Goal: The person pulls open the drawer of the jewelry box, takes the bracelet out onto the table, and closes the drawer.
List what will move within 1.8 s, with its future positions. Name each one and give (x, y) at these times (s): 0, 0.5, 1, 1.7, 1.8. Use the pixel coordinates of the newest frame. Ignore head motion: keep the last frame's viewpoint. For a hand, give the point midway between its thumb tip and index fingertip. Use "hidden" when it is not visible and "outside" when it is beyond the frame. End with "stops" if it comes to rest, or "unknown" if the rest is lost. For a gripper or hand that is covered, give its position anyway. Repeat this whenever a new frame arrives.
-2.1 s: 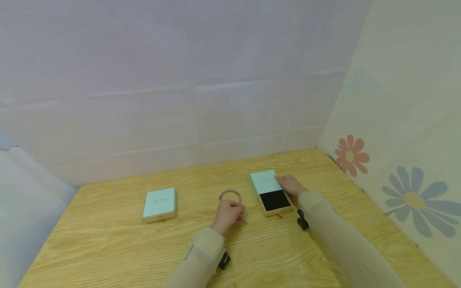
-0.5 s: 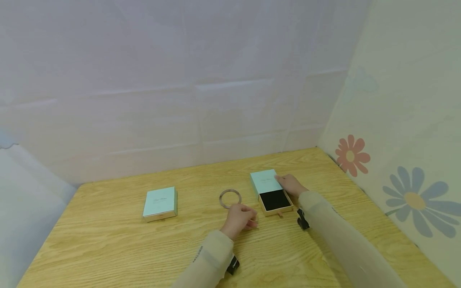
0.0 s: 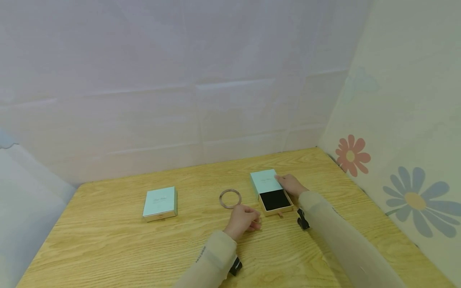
left hand: (266, 217) (269, 217) (273, 218) (280, 220) (282, 221)

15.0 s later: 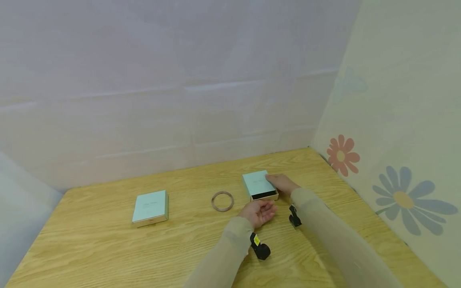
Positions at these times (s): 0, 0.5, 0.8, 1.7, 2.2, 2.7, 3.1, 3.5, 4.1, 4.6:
left hand: (277, 202) (276, 201) (276, 200) (275, 199) (274, 198) (273, 196) (270, 196) (266, 200) (260, 204) (248, 204)

